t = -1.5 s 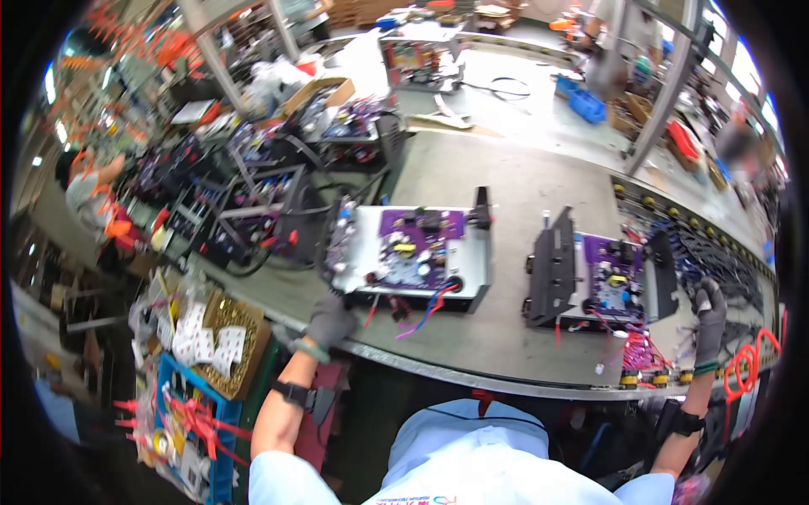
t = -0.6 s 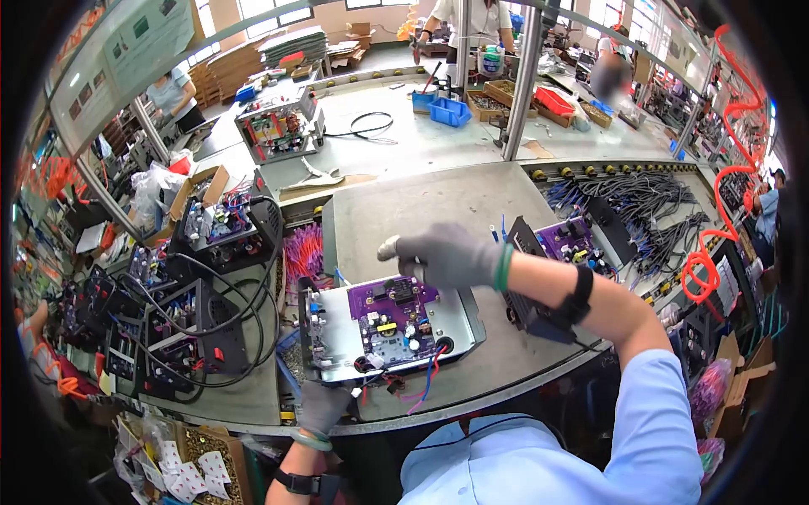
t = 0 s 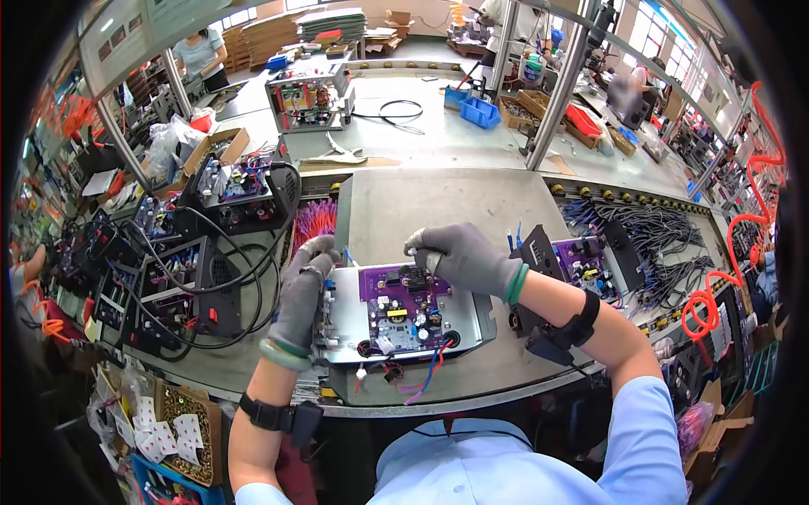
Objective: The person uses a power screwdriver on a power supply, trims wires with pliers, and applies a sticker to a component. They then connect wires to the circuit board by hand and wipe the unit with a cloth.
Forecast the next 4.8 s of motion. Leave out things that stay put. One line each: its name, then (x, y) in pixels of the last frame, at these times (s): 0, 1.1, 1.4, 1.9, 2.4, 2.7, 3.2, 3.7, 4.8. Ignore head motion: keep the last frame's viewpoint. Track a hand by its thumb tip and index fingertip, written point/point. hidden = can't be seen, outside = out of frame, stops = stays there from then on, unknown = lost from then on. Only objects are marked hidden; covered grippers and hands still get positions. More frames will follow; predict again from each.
left hand: (327, 256)/(334, 242) (319, 272)/(326, 257) (309, 282)/(300, 260) (476, 311)/(488, 281) (446, 305)/(451, 289) (437, 323)/(441, 307) (464, 312)/(454, 332) (351, 298)/(354, 279) (351, 406)/(352, 395)
right hand: (422, 259)/(413, 251) (433, 276)/(445, 276) (445, 355)/(433, 350) (472, 321)/(476, 307) (455, 311)/(459, 304) (454, 317)/(460, 308) (464, 315)/(466, 309) (444, 311)/(446, 306) (454, 291)/(433, 277)

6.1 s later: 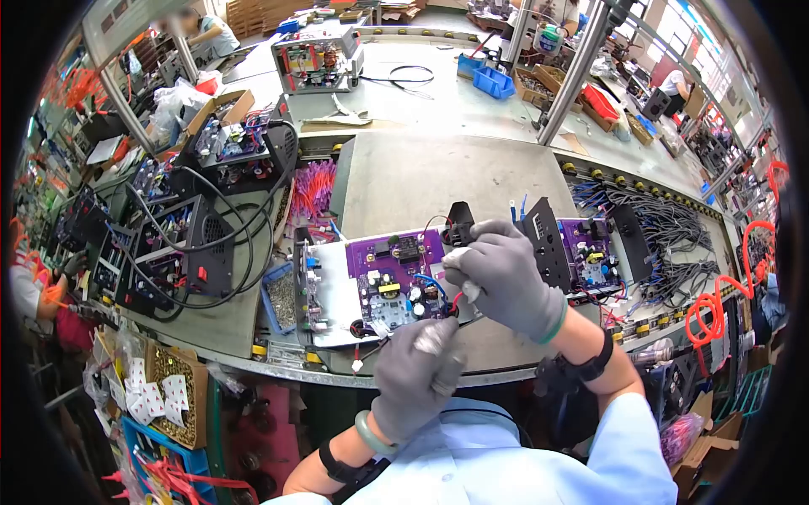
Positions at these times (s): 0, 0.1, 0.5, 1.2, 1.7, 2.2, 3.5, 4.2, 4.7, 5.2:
left hand: (461, 348)/(454, 330) (453, 361)/(447, 338) (433, 362)/(438, 342) (370, 380)/(365, 362) (350, 334)/(355, 308) (368, 304)/(363, 287) (322, 247)/(324, 234) (326, 285)/(319, 275) (310, 274)/(313, 258) (306, 279)/(319, 276)
right hand: (449, 279)/(454, 270) (442, 268)/(445, 260) (439, 266)/(444, 261) (434, 276)/(436, 267) (379, 334)/(380, 320) (364, 320)/(371, 308) (350, 324)/(350, 322) (335, 311)/(335, 295) (321, 277)/(318, 274) (342, 283)/(337, 269)

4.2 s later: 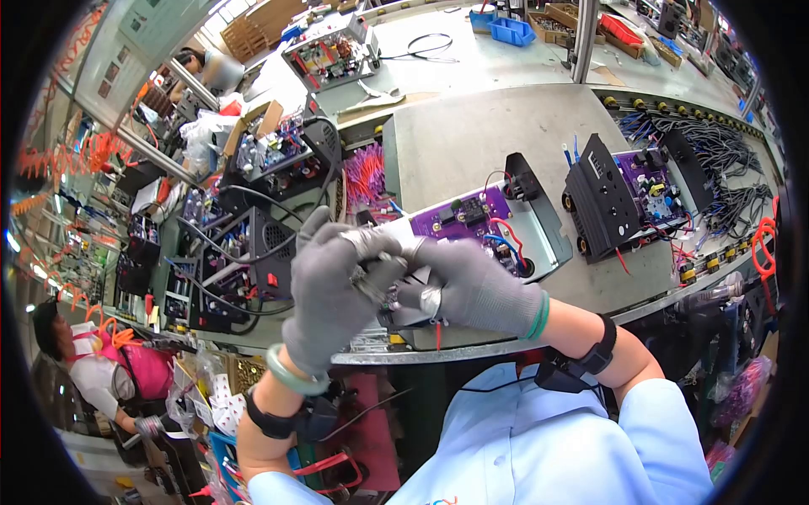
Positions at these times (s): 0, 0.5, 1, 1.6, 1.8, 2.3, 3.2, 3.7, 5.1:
left hand: (396, 262)/(387, 253) (377, 254)/(377, 238) (374, 261)/(387, 256) (373, 266)/(384, 256) (375, 265)/(385, 255) (389, 254)/(377, 240) (379, 278)/(366, 230) (324, 270)/(334, 245) (414, 214)/(416, 208)
right hand: (409, 286)/(407, 270) (389, 256)/(386, 253) (411, 258)/(404, 245) (412, 262)/(410, 250) (404, 262)/(407, 253) (404, 268)/(404, 266) (394, 260)/(393, 269) (424, 233)/(416, 230) (493, 241)/(491, 232)

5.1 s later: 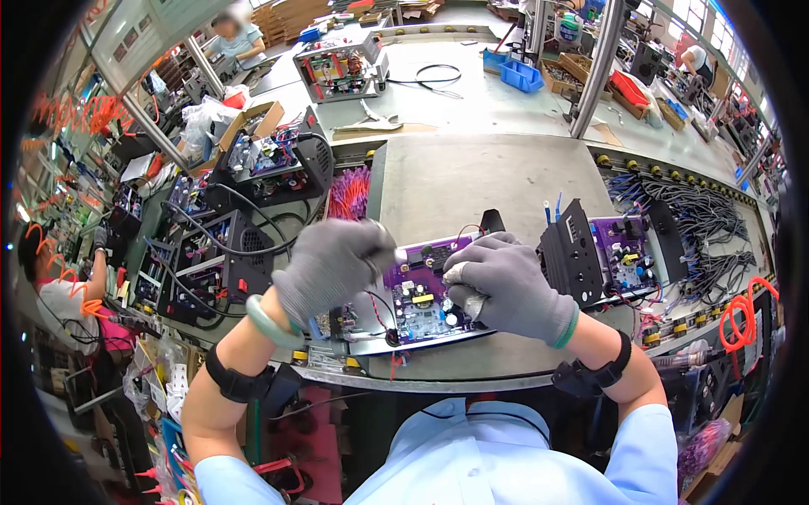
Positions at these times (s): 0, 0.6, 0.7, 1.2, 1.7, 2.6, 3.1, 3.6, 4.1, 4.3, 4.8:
short red wire with pink sleeves: hidden hidden hidden hidden hidden hidden hidden hidden (320, 229) (350, 213) (432, 262)
short red wire with pink sleeves: hidden hidden hidden hidden hidden hidden hidden hidden (333, 227) (399, 199) (489, 250)
thin wire with white connectors: (394, 255) (410, 278) (408, 280) (395, 282) (353, 289) (353, 261) (369, 264) (369, 264) (369, 264) hidden hidden
left hand: (385, 255)/(387, 249) (404, 285)/(403, 278) (404, 284)/(399, 278) (401, 291)/(368, 277) (345, 309)/(356, 296) (342, 293)/(344, 290) (332, 273)/(332, 268) (350, 244)/(348, 240) (318, 236)/(320, 237) (340, 225)/(355, 220) (441, 274)/(445, 262)
right hand: (455, 294)/(454, 284) (457, 294)/(456, 286) (455, 294)/(454, 286) (455, 290)/(455, 282) (366, 315)/(364, 295) (368, 271)/(368, 267) (469, 274)/(466, 251) (469, 279)/(468, 267) (477, 273)/(472, 249) (428, 244)/(415, 211) (473, 272)/(466, 261)

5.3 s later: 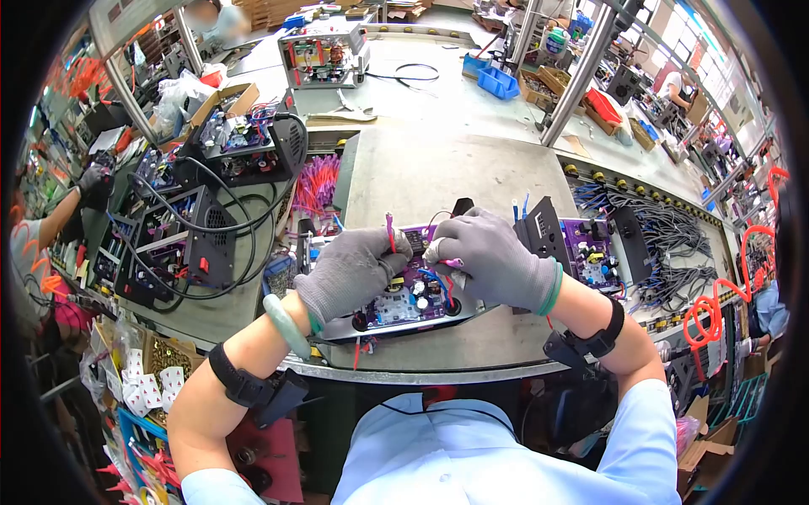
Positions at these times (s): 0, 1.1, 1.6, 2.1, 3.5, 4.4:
short red wire with pink sleeves: (392, 244) (403, 231) (405, 230) (401, 232) (438, 236) (444, 226)
short red wire with pink sleeves: (447, 261) (443, 229) (442, 230) (439, 229) (470, 235) hidden
left hand: (400, 257)/(402, 256) (411, 258)/(408, 253) (416, 254)/(411, 253) (419, 251)/(413, 251) (444, 256)/(439, 244) (441, 243)/(432, 242)
right hand: (449, 270)/(436, 260) (436, 250)/(433, 241) (438, 253)/(434, 242) (439, 251)/(437, 239) (461, 249)/(461, 237) (479, 241)/(479, 205)

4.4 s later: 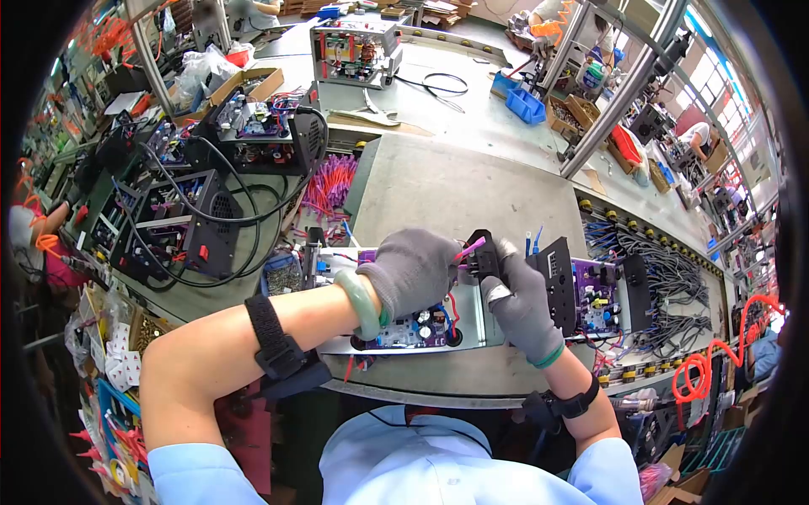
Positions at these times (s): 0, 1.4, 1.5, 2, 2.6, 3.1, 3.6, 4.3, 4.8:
open power supply chassis with purple circuit board: (589, 297) (589, 297) (589, 297) (589, 297) (589, 297) (585, 301) (538, 294) (544, 298) (542, 299)
short red wire with pink sleeves: (460, 256) (475, 261) (470, 261) (453, 259) (403, 254) (355, 250) stops
left hand: (453, 271)/(444, 269) (469, 273)/(467, 270) (467, 271)/(458, 270) (445, 265)/(437, 266) (497, 280)/(496, 260) (547, 341)/(523, 282) (492, 342)/(470, 284) (496, 343)/(466, 285) (484, 341)/(473, 282)
right hand: (492, 276)/(496, 237) (488, 283)/(497, 254) (489, 285)/(498, 251) (489, 277)/(495, 252) (525, 305)/(530, 284) (627, 308)/(628, 308) (602, 276)/(582, 282) (578, 263)/(566, 257) (580, 274)/(581, 266)

